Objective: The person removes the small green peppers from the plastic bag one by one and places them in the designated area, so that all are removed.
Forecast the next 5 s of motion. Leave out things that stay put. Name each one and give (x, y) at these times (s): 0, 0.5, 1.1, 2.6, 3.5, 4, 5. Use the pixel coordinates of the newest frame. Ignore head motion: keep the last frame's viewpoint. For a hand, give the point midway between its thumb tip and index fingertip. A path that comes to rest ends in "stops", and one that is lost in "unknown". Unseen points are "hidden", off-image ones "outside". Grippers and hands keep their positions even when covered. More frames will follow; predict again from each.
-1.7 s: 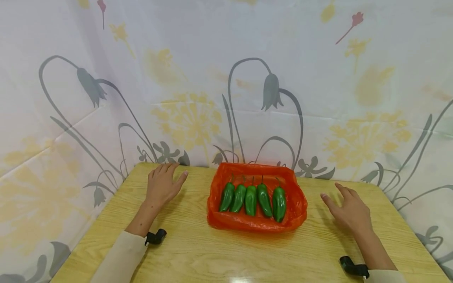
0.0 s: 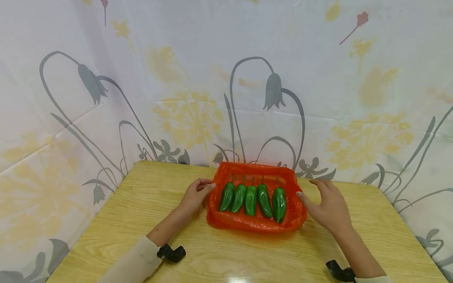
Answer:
small green pepper: (280, 204) (280, 204) (280, 204) (279, 205) (279, 204) (280, 201) (290, 194)
right hand: (306, 187) (295, 188) (286, 187) (280, 189) (278, 191) (279, 188) (288, 182)

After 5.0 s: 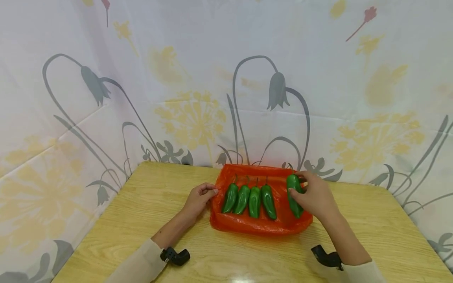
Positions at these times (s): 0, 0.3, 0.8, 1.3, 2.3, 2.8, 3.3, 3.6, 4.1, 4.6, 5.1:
small green pepper: (294, 196) (301, 193) (312, 192) (318, 193) (326, 199) (326, 202) (325, 204) stops
right hand: (293, 183) (299, 180) (309, 179) (316, 181) (326, 188) (326, 190) (326, 192) (325, 193) (325, 190) (323, 185) (316, 181)

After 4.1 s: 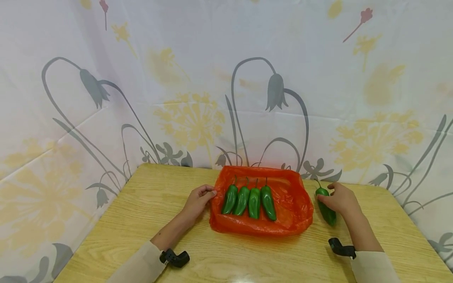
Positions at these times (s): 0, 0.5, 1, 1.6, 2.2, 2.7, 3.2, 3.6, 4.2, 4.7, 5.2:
right hand: (325, 191) (322, 185) (315, 182) (300, 183) (291, 185) (283, 189) (276, 194) (275, 198) (272, 201) stops

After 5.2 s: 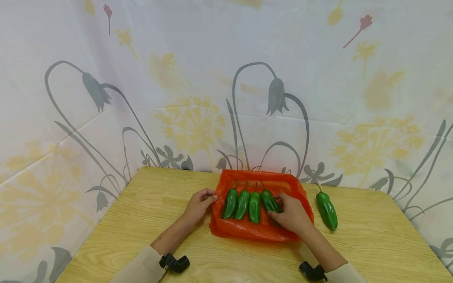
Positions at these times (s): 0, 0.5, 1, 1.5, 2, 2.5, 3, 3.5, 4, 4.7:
small green pepper: (270, 206) (271, 207) (273, 208) (278, 203) (284, 199) (291, 196) (302, 190) (311, 189) (316, 190) (320, 194)
right hand: (272, 206) (274, 207) (275, 206) (279, 201) (285, 196) (293, 193) (304, 188) (313, 186) (319, 187) (324, 190)

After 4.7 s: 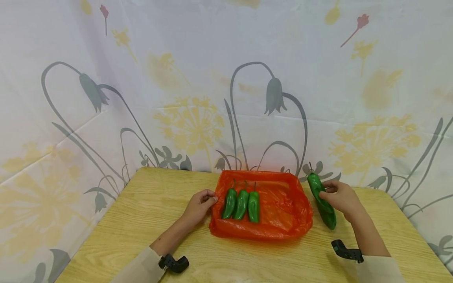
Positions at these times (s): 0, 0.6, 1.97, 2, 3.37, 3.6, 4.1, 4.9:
small green pepper: (319, 193) (322, 193) (333, 195) (333, 195) hidden hidden hidden (344, 211)
right hand: (322, 189) (326, 188) (337, 191) (337, 191) unknown

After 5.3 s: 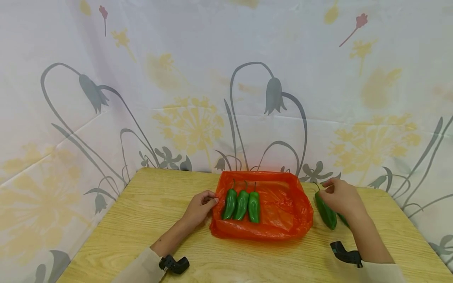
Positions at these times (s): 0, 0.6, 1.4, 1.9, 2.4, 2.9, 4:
right hand: (322, 188) (302, 189) (285, 192) (273, 190) (264, 191) (257, 193) (252, 192)

